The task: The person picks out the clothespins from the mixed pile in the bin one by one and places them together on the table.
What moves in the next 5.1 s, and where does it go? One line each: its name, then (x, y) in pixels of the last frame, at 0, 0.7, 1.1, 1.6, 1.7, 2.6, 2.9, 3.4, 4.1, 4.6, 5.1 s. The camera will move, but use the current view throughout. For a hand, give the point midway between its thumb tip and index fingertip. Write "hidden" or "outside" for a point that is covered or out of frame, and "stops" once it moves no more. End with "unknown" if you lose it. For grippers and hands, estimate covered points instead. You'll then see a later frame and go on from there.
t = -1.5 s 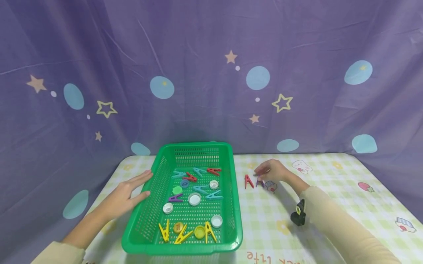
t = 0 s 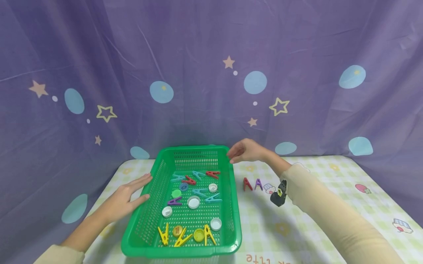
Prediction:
light blue clothespin: (213, 199) (213, 199) (213, 199) (213, 199) (213, 199) (211, 206) (209, 204) (204, 196) (213, 191) (226, 186) (242, 185)
right hand: (225, 160) (209, 168) (204, 179) (201, 196) (202, 197) (201, 205) (198, 206) (193, 195) (203, 190) (217, 184) (234, 184)

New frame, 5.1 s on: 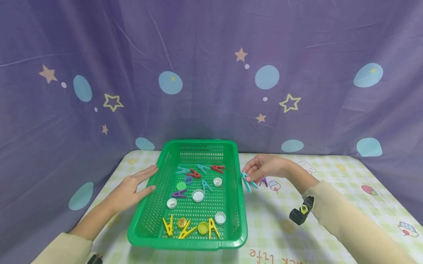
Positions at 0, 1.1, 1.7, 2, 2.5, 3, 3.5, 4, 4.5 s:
light blue clothespin: (249, 182) (276, 181) stops
right hand: (240, 180) (269, 177) (270, 177) (268, 177) (268, 178) (268, 178) (268, 178) (268, 178) (262, 164)

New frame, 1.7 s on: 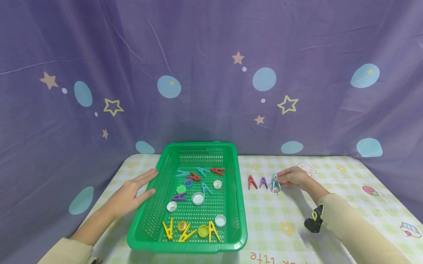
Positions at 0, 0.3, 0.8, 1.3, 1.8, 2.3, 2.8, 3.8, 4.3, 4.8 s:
right hand: (270, 179) (268, 179) (268, 179) (268, 180) (268, 179) (267, 179) (261, 165) (201, 163) (188, 203) (200, 225)

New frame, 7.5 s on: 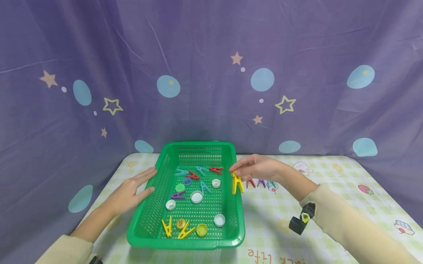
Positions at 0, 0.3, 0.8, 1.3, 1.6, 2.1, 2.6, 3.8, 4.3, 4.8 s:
yellow clothespin: (237, 183) (249, 181) (269, 180) (279, 182) stops
right hand: (228, 174) (241, 173) (262, 172) (271, 174) (274, 175) (273, 173) (273, 175) (244, 151) (203, 153) (174, 200)

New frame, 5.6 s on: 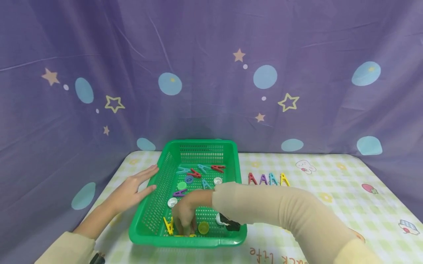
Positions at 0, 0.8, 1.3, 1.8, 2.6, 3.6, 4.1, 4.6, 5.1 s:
yellow clothespin: (185, 235) (182, 218) (198, 202) (218, 186) (245, 180) (257, 189) (254, 194) stops
right hand: (180, 237) (181, 221) (196, 198) (216, 186) (239, 181) (250, 189) (250, 194) (251, 194) (243, 172)

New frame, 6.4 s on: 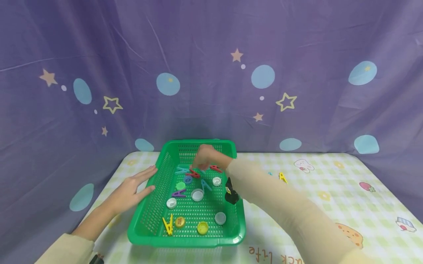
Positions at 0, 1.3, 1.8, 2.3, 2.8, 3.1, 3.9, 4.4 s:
light blue clothespin: (206, 185) (205, 185) (204, 178) (208, 175) (220, 172) (232, 171) (257, 183) (263, 193)
right hand: (189, 167) (196, 183) (193, 176) (197, 172) (212, 172) (224, 171) (250, 182) (258, 190)

